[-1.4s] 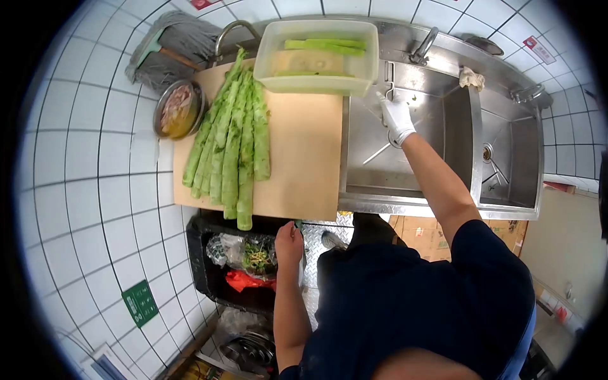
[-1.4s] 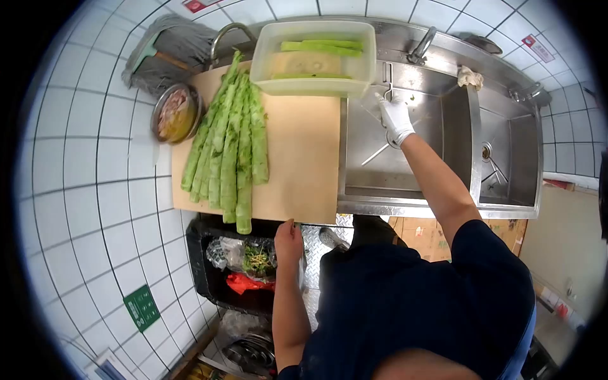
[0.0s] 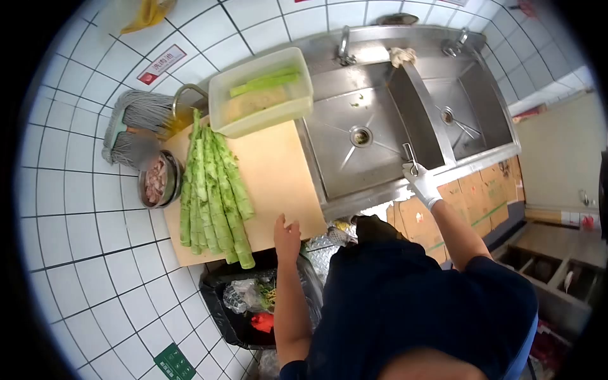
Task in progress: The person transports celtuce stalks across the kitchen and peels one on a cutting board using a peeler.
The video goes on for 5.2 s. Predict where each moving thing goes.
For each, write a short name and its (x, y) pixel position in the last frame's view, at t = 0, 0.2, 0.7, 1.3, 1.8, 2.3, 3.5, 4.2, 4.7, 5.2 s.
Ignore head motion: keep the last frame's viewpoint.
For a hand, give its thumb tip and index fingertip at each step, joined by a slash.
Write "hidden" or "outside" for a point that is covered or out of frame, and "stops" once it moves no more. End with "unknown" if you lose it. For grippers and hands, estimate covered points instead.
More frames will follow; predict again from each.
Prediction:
metal peeler: (410, 158) (414, 181) (413, 174) (349, 97) (338, 76) (326, 80) (410, 124) (406, 115) (457, 157) (465, 175)
translucent plastic tub: (260, 92) (260, 92) (260, 92) (262, 94) (260, 97) (278, 99) (367, 116) (353, 110) (345, 112) (345, 112)
bunch of peeled celtuce stalks: (265, 87) (265, 87) (265, 87) (266, 93) (264, 97) (280, 98) (360, 118) (353, 114) (359, 120) (351, 122)
left hand: (295, 222)/(284, 216) (296, 226)/(284, 218) (295, 213)/(281, 206) (240, 112)/(239, 128) (245, 121)/(249, 124) (270, 127)/(269, 122) (358, 136)/(354, 129) (348, 124)/(349, 125) (354, 108)/(359, 97) (349, 117)/(351, 104)
right hand: (405, 173)/(404, 167) (408, 196)/(409, 192) (411, 192)/(408, 184) (359, 105)/(355, 101) (333, 83)/(338, 87) (331, 94)/(329, 93) (409, 136)/(407, 134) (403, 121)/(404, 124) (446, 160)/(444, 156) (453, 177)/(452, 172)

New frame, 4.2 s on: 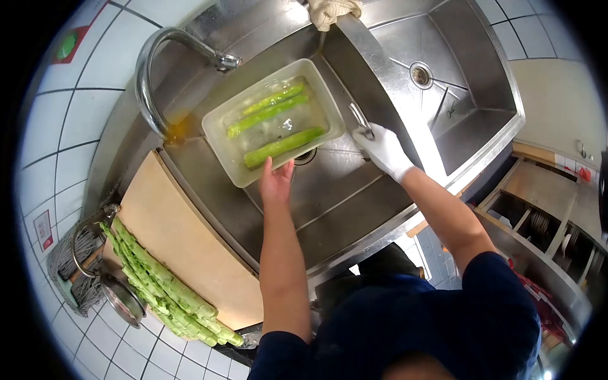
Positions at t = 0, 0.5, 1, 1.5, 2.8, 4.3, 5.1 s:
metal peeler: (360, 120) (454, 203) (462, 217) (461, 223) (312, 191) hidden (379, 358)
bunch of peeled celtuce stalks: (275, 122) (291, 117) (280, 127) (293, 126) (302, 219) (374, 365) (491, 334)
left hand: (269, 159)/(273, 152) (275, 114)/(278, 92) (270, 135)/(267, 111) (276, 138)/(284, 110) (310, 206)/(303, 193) (370, 379)/(363, 372) (493, 349)/(487, 348)
right hand: (356, 135)/(360, 136) (436, 208)/(433, 201) (445, 221)/(443, 214) (444, 228)/(443, 218) (305, 196)/(302, 194) (367, 378)/(364, 371) (385, 357)/(377, 355)

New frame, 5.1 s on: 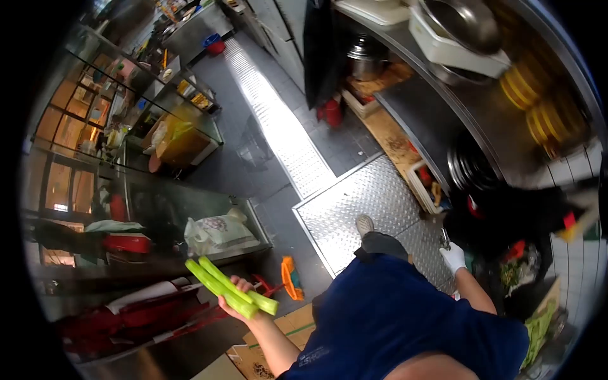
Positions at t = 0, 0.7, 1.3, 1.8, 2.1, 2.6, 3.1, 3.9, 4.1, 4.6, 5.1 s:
metal peeler: (445, 238) (306, 97) hidden hidden hidden hidden hidden hidden hidden (201, 44) (196, 60)
bunch of peeled celtuce stalks: (229, 287) (169, 111) (194, 18) (203, 4) outside outside outside outside outside hidden hidden
left hand: (219, 297)/(226, 278) (164, 122)/(175, 115) (191, 19)/(199, 18) (203, 4)/(209, 3) outside outside outside outside outside (216, 3)/outside (227, 16)/(230, 16)
right hand: (440, 249)/(445, 245) (307, 101)/(313, 100) (279, 79)/(285, 83) (244, 48)/(245, 49) (231, 41)/(232, 42) (236, 19)/(237, 20) (232, 16)/(232, 18) (216, 18)/(216, 21) (210, 26)/(211, 28) (199, 42)/(200, 47) (195, 56)/(194, 62)

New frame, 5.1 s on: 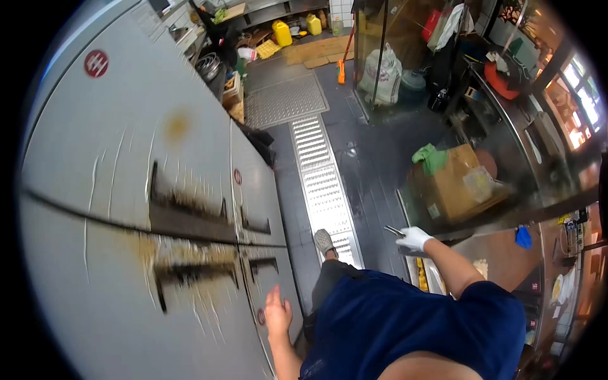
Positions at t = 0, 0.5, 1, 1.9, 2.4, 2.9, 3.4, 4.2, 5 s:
metal peeler: (393, 231) (414, 221) hidden hidden outside (270, 5) (247, 5) stops
left hand: (285, 300)/(277, 285) (278, 130)/(280, 118) (256, 128)/(253, 127) (252, 34)/(251, 35) (242, 31)/(237, 32) (222, 26)/(218, 26) (213, 27)/(209, 28) (222, 44)/(217, 47) (221, 40)/(218, 43)
right hand: (397, 243)/(402, 239) (407, 230)/(410, 235) (362, 84)/(363, 86) (320, 41)/(321, 40) (293, 1)/(295, 2) (269, 5)/(271, 6) (246, 5)/(248, 6) stops

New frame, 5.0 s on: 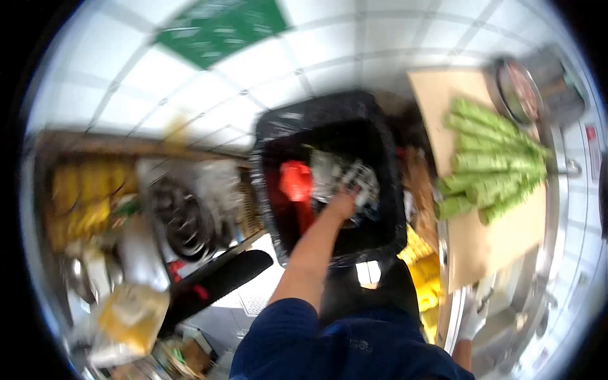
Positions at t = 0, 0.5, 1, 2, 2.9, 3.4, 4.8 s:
metal peeler: (485, 299) (497, 221) (479, 234) (482, 238) (493, 277) (497, 285) (488, 307)
unpeeled celtuce stalk: (513, 198) (513, 198) (513, 198) (513, 198) (513, 198) (513, 198) (491, 236)
left hand: (354, 208)/(355, 189) (309, 274)/(301, 255) (305, 287)/(302, 273) (307, 283)/(303, 272) (340, 272)/(335, 252) (388, 265)/(391, 243) (455, 265)/(469, 240)
right hand: (476, 302)/(486, 297) (489, 227)/(497, 211) (470, 244)/(480, 224) (472, 250)/(481, 231) (487, 291)/(492, 280) (491, 296)/(497, 286) (481, 315)/(483, 313)

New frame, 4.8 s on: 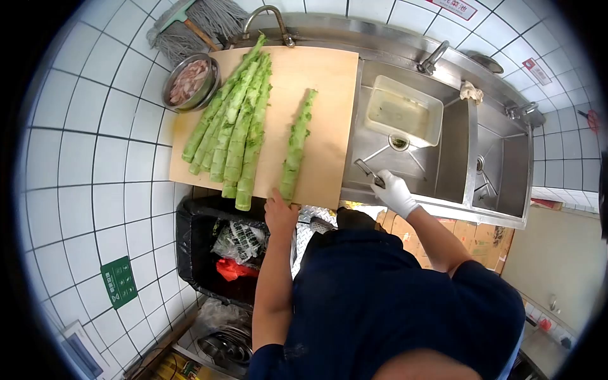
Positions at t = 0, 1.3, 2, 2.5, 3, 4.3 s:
metal peeler: (369, 172) (295, 158) (297, 116) (307, 98) (309, 107) (308, 122)
unpeeled celtuce stalk: (296, 147) (290, 168) (291, 169) (293, 166) stops
left hand: (292, 205)/(272, 187) (296, 229)/(279, 208) (295, 229)/(278, 205) (297, 225)/(277, 206) (295, 225)/(277, 208) (300, 223)/(283, 217)
right hand: (372, 185)/(376, 178) (318, 160)/(291, 160) (318, 127)/(296, 115) (321, 134)/(298, 126) (331, 118)/(308, 107) (330, 130)/(305, 122)

